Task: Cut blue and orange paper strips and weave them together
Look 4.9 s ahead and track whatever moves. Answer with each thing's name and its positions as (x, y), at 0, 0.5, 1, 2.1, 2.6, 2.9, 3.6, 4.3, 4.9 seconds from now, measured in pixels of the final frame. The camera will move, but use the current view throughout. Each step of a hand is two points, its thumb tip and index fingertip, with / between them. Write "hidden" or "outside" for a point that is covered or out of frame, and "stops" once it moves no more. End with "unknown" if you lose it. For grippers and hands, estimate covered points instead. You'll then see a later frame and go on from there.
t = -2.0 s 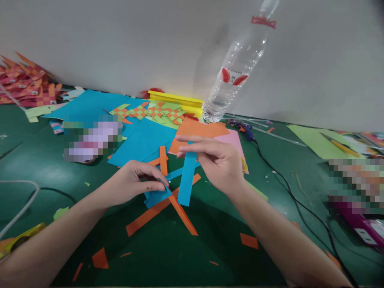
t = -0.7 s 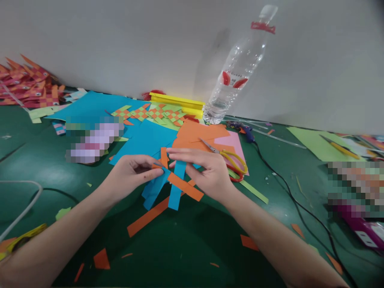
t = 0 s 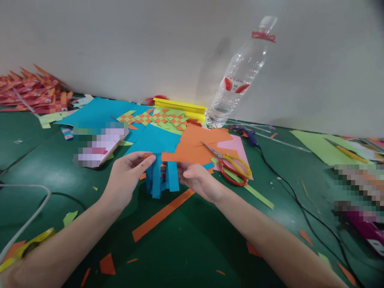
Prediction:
folded blue paper strip: (173, 175) (170, 173) (168, 177) (170, 181) (171, 189) (172, 191) (174, 191) (169, 194) (172, 198)
blue and orange paper weave: (156, 174) (157, 174) (157, 175) (160, 175) (161, 181) (161, 183) (161, 183) (159, 186) (161, 189)
left hand: (156, 156)/(154, 156) (159, 157)/(154, 158) (157, 156)/(154, 158) (161, 160)/(156, 164) (168, 166)/(164, 162) (168, 166)/(165, 160) (164, 163)/(164, 161) (168, 165)/(165, 161) (169, 166)/(165, 165)
right hand: (179, 174)/(165, 167) (167, 174)/(166, 181) (165, 179)/(163, 176) (178, 163)/(175, 154) (176, 166)/(175, 167) (175, 167)/(175, 168) (177, 167)/(177, 168) (175, 169)/(171, 165) (175, 172)/(171, 169)

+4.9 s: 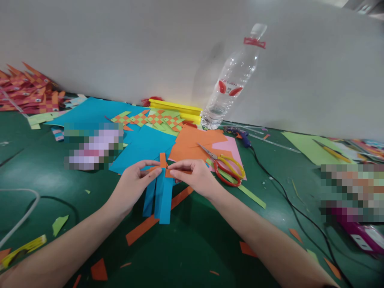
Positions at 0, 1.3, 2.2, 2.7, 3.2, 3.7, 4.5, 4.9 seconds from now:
folded blue paper strip: (166, 199) (169, 208) (183, 209) (201, 204) (200, 202) (218, 210) (186, 205) (179, 201)
blue and orange paper weave: (156, 190) (159, 198) (174, 197) (186, 194) (185, 191) (196, 201) (177, 197) (168, 194)
folded orange paper strip: (163, 161) (163, 161) (163, 161) (164, 166) (154, 173) (155, 170) (159, 168) (143, 171)
left hand: (164, 168)/(160, 166) (171, 188)/(165, 168) (162, 173)/(165, 170) (168, 184)/(164, 179) (157, 175)/(155, 171) (155, 171)/(158, 161) (159, 175)/(158, 175) (158, 172)/(162, 172)
right hand: (170, 173)/(166, 170) (169, 174)/(170, 176) (171, 177)/(180, 184) (182, 167)/(196, 174) (183, 165)/(197, 173) (187, 170)/(201, 177) (174, 177)/(183, 182) (166, 174)/(176, 178)

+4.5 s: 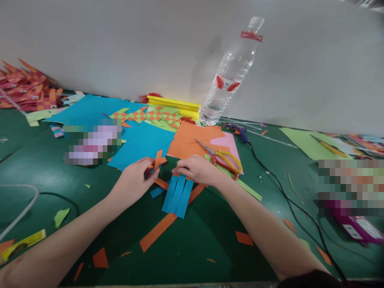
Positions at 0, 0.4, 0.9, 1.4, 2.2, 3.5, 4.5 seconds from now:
folded blue paper strip: (185, 198) (177, 195) (175, 181) (176, 179) (177, 183) stops
blue and orange paper weave: (175, 191) (167, 188) (166, 177) (167, 178) (167, 182) stops
folded orange paper strip: (157, 162) (142, 164) (134, 163) (137, 163) (143, 163) (163, 169) (163, 171)
left hand: (158, 170)/(157, 170) (157, 166)/(161, 167) (154, 159)/(158, 162) (155, 162)/(157, 165) (159, 166)/(156, 156) (162, 177)/(163, 163) (163, 182)/(148, 187)
right hand: (172, 171)/(181, 177) (164, 169)/(174, 173) (160, 160)/(171, 162) (160, 160)/(162, 153) (162, 196)/(160, 170) (163, 174)/(166, 178) (160, 158)/(170, 169)

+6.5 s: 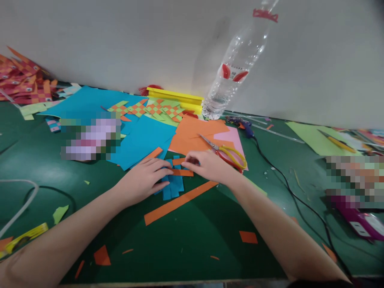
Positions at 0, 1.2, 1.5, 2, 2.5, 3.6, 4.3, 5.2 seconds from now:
folded orange paper strip: (179, 173) (178, 172) (170, 172) stops
left hand: (167, 182)/(172, 175) (166, 179)/(172, 177) (166, 181)/(171, 177) (166, 182)/(172, 178) (164, 184)/(169, 179) (163, 182)/(169, 178) (164, 178)/(163, 162) (171, 180)/(174, 162)
right hand: (182, 164)/(186, 167) (183, 173)/(175, 177) (185, 170)/(175, 175) (178, 171)/(176, 156) (173, 186)/(170, 163) (168, 156)/(185, 164) (185, 176)/(184, 170) (189, 171)/(186, 173)

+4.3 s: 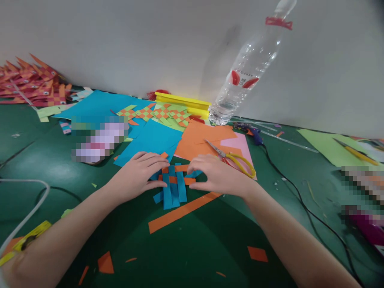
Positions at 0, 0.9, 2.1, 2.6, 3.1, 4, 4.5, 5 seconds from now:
folded orange paper strip: (162, 158) (162, 158) hidden hidden hidden (152, 160) (170, 164) (160, 165)
left hand: (169, 185)/(169, 168) (176, 188)/(180, 168) (170, 188)/(171, 167) (171, 190)/(169, 169) (171, 188)/(171, 167) (148, 158)/(151, 157) (159, 164)/(159, 165) (160, 166)/(158, 147)
right hand: (191, 184)/(190, 178) (195, 179)/(192, 180) (182, 197)/(175, 165) (184, 195)/(180, 166) (182, 187)/(179, 164) (181, 172)/(177, 161) (176, 176)/(170, 156) (176, 190)/(177, 183)

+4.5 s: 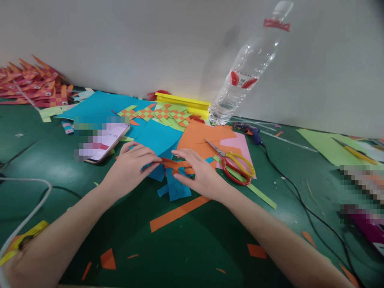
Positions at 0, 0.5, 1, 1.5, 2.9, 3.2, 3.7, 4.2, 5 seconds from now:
folded orange paper strip: (170, 163) (161, 163) (147, 148) (146, 148) (154, 150) (159, 164) (168, 174) (162, 171) (179, 172)
left hand: (159, 163)/(160, 164) (161, 165)/(158, 146) (141, 140)/(141, 144) (145, 142)/(145, 148) (143, 152)/(143, 157) (154, 161)/(152, 167) (164, 172)/(159, 181) (159, 167)/(158, 177) (166, 185)/(165, 182)
right hand: (177, 175)/(170, 155) (176, 188)/(178, 182) (173, 166)/(171, 167) (179, 160)/(175, 159) (185, 169)/(180, 169) (187, 167)/(184, 166) (186, 165)/(183, 163) (183, 170)/(179, 171) (176, 197)/(174, 182)

